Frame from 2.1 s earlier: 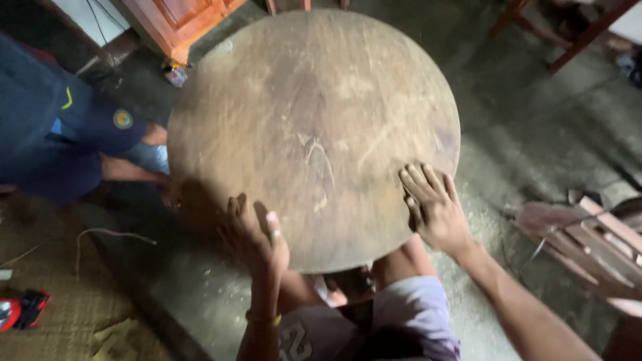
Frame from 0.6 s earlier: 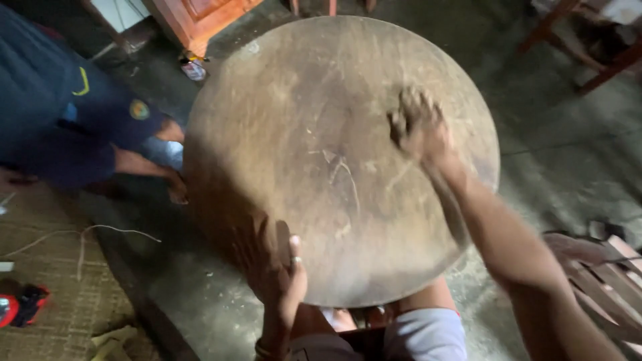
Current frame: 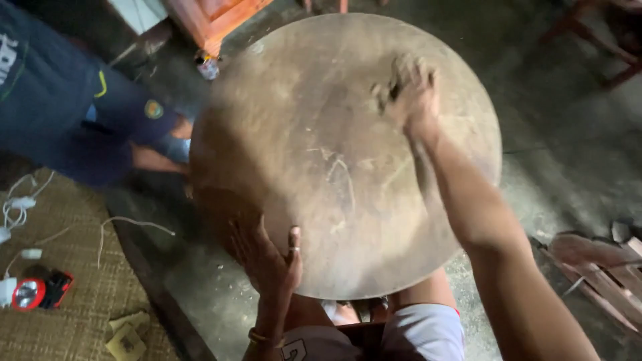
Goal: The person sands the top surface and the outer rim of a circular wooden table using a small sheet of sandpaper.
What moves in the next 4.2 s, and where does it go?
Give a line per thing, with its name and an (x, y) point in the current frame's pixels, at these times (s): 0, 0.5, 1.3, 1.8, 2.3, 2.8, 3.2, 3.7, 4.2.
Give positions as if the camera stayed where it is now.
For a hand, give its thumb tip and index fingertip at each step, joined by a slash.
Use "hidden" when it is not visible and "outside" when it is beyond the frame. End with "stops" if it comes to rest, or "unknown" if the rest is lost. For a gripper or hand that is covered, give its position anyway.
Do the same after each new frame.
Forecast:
small tan sandpaper sheet: hidden (383, 270) hidden hidden (354, 149) (366, 257) (361, 261) (354, 282) (357, 285)
left hand: (294, 229)/(259, 212) (290, 224)/(253, 210) (293, 246)/(255, 221) (291, 246)/(244, 221) (294, 248)/(254, 228) (389, 323)/(356, 262) (385, 322)/(359, 271) (394, 327)/(357, 269) (400, 336)/(359, 272)
right hand: (377, 85)/(397, 57) (350, 292)/(371, 240) (324, 89)/(349, 65) (322, 52)/(349, 28) (335, 152)/(345, 122) (382, 287)/(381, 249) (461, 175)/(448, 160) (473, 144)/(482, 117) (383, 149)/(387, 139)

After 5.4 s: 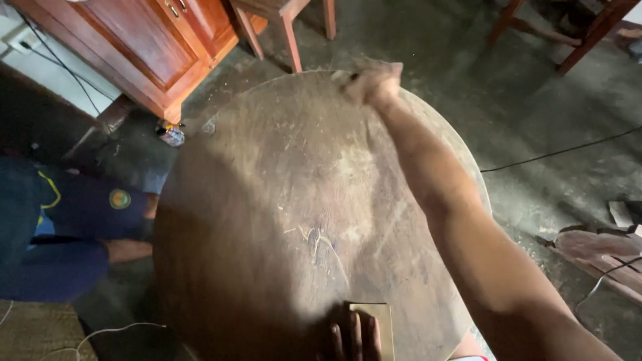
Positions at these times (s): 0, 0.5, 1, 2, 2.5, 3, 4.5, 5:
small tan sandpaper sheet: (371, 329) (346, 313) (368, 327) (365, 310) (376, 340) (396, 317) (538, 171) (481, 168)
left hand: (368, 339)/(343, 312) (381, 350)/(344, 306) outside/(367, 310) outside/(363, 341) (268, 301)/(239, 281) (278, 294)/(238, 275) (279, 290)/(228, 277) (282, 294)/(226, 278)
right hand: (361, 105)/(369, 80) (402, 242)/(402, 198) (521, 333)/(537, 329) outside/(363, 326) outside/(360, 319) (397, 339)/(381, 299) (576, 167)/(561, 176) (502, 167)/(509, 159)

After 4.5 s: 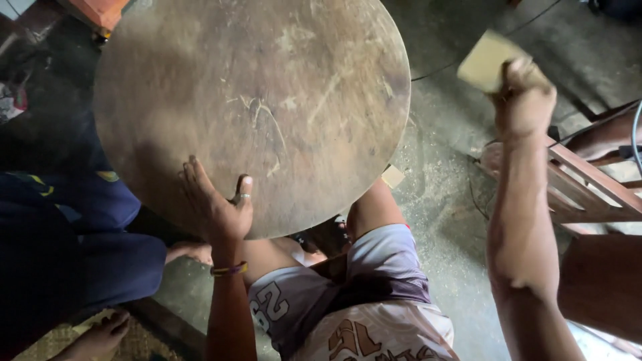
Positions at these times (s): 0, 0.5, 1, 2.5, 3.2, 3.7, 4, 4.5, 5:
small tan sandpaper sheet: (490, 63) (442, 83) (437, 108) (470, 53) (432, 121) (441, 98) (446, 109) (437, 96) (420, 117)
left hand: (246, 180)/(194, 162) (250, 182)/(192, 164) (254, 182)/(195, 164) (243, 187)/(184, 175) (227, 183)/(182, 169) (231, 186)/(194, 178) (228, 186)/(187, 175) (222, 186)/(179, 176) (225, 179)/(185, 165)
right hand: (521, 55)/(508, 68) (460, 80)/(468, 73) (444, 106)/(442, 109) (485, 71)/(483, 78) (451, 123)/(450, 135) (436, 114)/(439, 112) (459, 114)/(460, 131) (451, 96)/(454, 115) (433, 118)/(433, 131)

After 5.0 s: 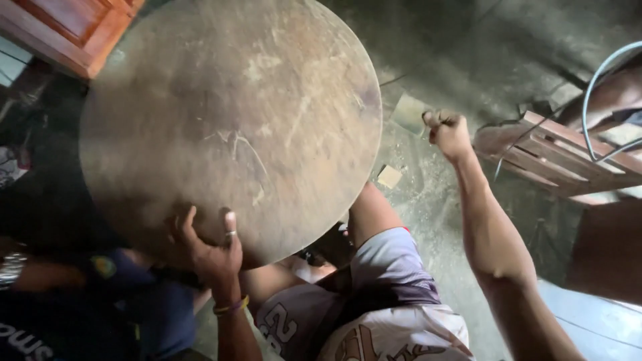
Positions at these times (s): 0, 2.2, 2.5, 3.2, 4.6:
small tan sandpaper sheet: (411, 114) (463, 62) (424, 118) (306, 231) (356, 211)
left hand: (226, 208)/(185, 201) (231, 219)/(193, 214) (227, 220)/(188, 215) (220, 223)/(183, 217) (226, 220)/(193, 217)
right hand: (424, 114)/(426, 127) (477, 73)/(469, 85) (412, 120)/(420, 131) (313, 236)/(304, 225) (366, 206)/(362, 202)

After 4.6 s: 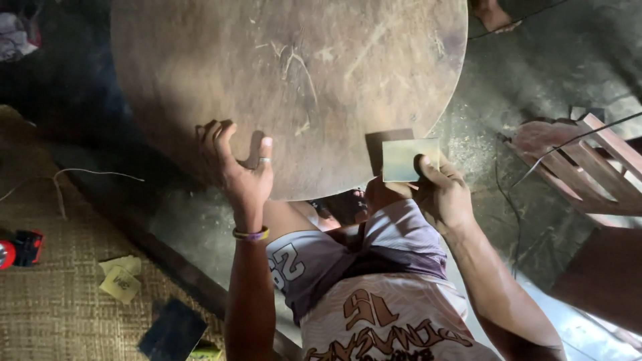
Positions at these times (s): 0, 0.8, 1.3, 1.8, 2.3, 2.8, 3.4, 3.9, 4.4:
small tan sandpaper sheet: (409, 160) (381, 176) (369, 177) (384, 174) (408, 155) (408, 159) (424, 126) (421, 122) (414, 107)
left hand: (266, 137)/(235, 124) (266, 140)/(234, 127) (264, 141)/(233, 126) (360, 175)/(351, 145) (379, 172)/(372, 162) (310, 155)/(295, 143) (295, 135)/(272, 126) (298, 135)/(277, 127) (298, 135)/(280, 128)
right hand: (422, 158)/(418, 153) (388, 187)/(381, 167) (366, 193)/(364, 165) (384, 174)/(384, 166) (387, 157)/(391, 159) (408, 159)/(410, 143) (407, 145)/(417, 121) (409, 131)/(412, 112) (401, 123)/(409, 96)

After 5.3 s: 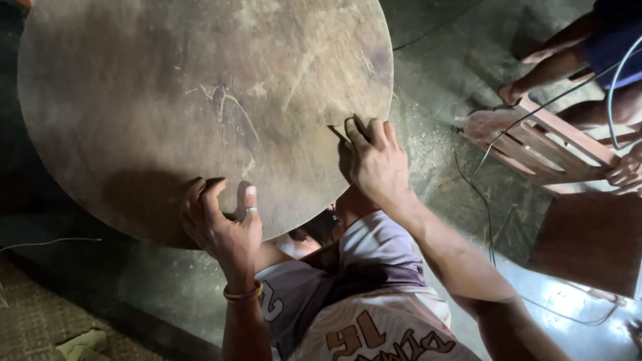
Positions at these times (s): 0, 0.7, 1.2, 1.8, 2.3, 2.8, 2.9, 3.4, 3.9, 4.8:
small tan sandpaper sheet: (355, 133) (361, 165) (358, 157) (356, 168) (326, 64) (350, 120) (343, 92) (365, 160) (347, 75) (345, 82)
right hand: (346, 144)/(347, 123) (360, 178)/(358, 158) (355, 168)/(353, 146) (353, 178)/(353, 158) (322, 75)/(331, 62) (345, 135)/(346, 116) (334, 107)/(340, 91) (361, 173)/(361, 154) (335, 89)/(346, 72) (333, 98)/(340, 84)

